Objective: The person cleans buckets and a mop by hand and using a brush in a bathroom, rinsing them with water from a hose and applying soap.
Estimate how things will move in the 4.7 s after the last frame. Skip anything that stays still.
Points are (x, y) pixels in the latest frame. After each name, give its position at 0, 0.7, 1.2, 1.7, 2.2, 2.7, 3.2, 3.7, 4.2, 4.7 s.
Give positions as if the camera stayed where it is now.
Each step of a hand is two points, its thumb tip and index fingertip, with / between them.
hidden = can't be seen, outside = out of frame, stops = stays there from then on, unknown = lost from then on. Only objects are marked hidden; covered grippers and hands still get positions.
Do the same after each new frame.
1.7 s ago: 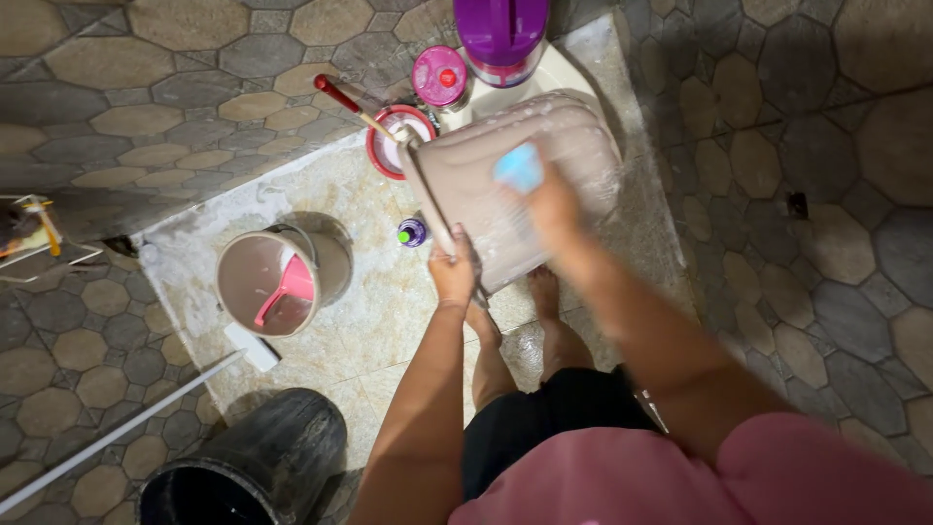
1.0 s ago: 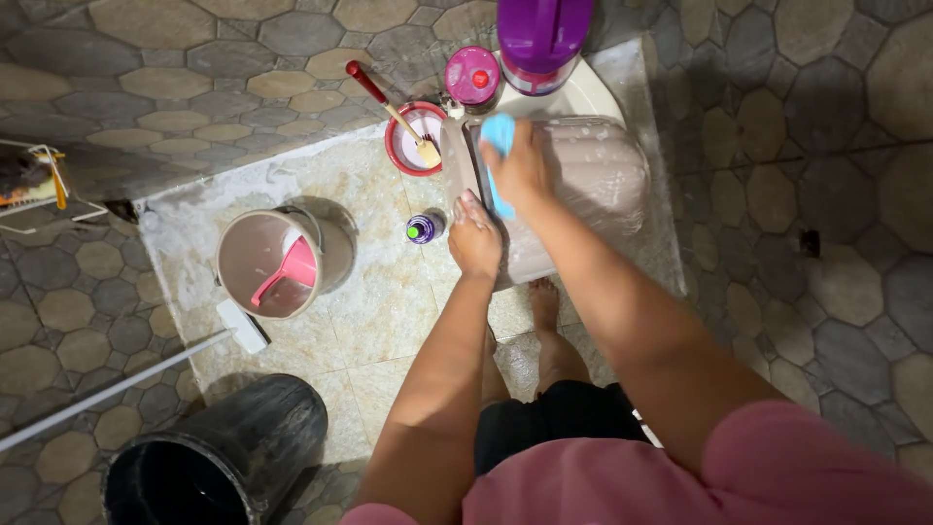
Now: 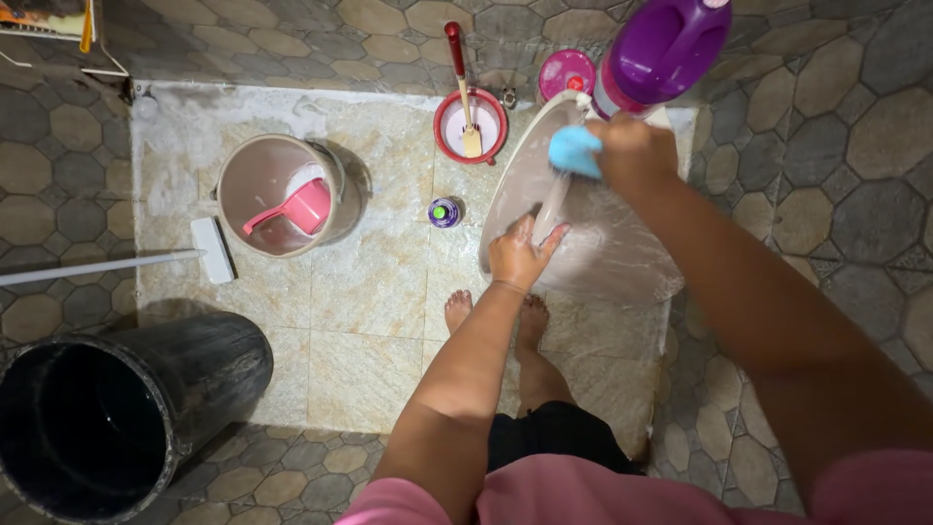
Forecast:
beige rectangular bucket with cream handle: (586, 216) (590, 224) (612, 221) (605, 234) (608, 222) (610, 205) (614, 187) (613, 223) (611, 220) (604, 244)
blue scrub brush: (577, 152) (575, 141) (537, 204) (575, 144) (697, 212) (667, 207) (632, 225) (639, 221) (600, 225) (611, 236)
left hand: (565, 229)/(534, 224) (560, 235)/(533, 228) (556, 231)/(528, 230) (560, 238)/(527, 234) (559, 234)/(527, 234) (576, 229)/(548, 223) (612, 153)/(585, 146) (582, 229)/(572, 224) (569, 250)/(567, 241) (537, 191)/(499, 180)
right hand: (589, 147)/(589, 129) (583, 142)/(579, 134) (552, 182)/(571, 190) (596, 147)/(596, 139) (695, 200)/(718, 211) (628, 194)/(673, 176) (619, 229)/(660, 204) (623, 227)/(657, 196) (585, 239)/(612, 206) (594, 245)/(628, 210)

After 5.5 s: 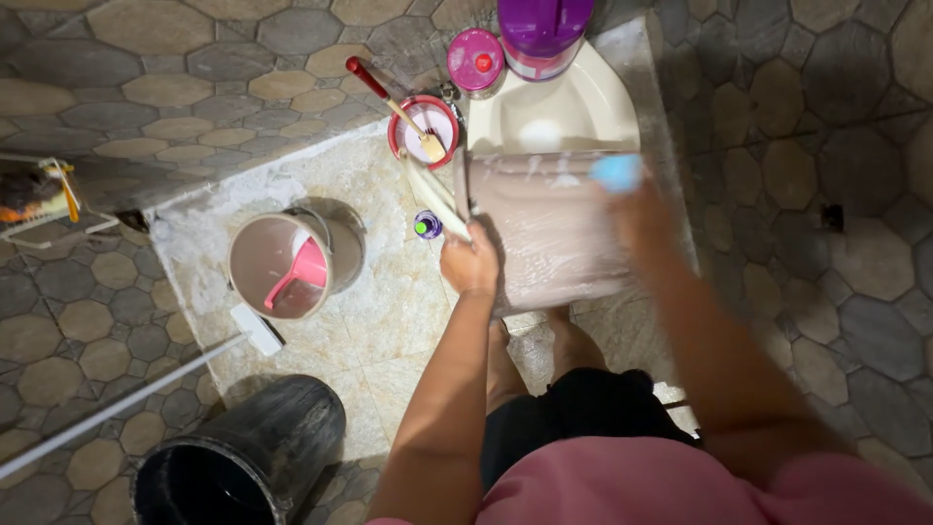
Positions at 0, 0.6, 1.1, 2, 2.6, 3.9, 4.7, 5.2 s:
blue scrub brush: (617, 175) (501, 183) (492, 231) (553, 205) (664, 233) (661, 206) (637, 190) (655, 187)
left hand: (468, 221)/(460, 231) (480, 221)/(473, 220) (471, 220)/(466, 224) (465, 222)/(459, 224) (471, 210)/(459, 219) (471, 204)/(454, 215) (469, 230)/(452, 232) (479, 238)/(467, 236)
right hand: (558, 184)/(589, 152) (494, 173)/(504, 147) (501, 220)/(502, 181) (574, 192)/(580, 163) (668, 249)/(694, 219) (673, 194)/(690, 176) (658, 176)/(663, 152) (666, 175)/(669, 152)

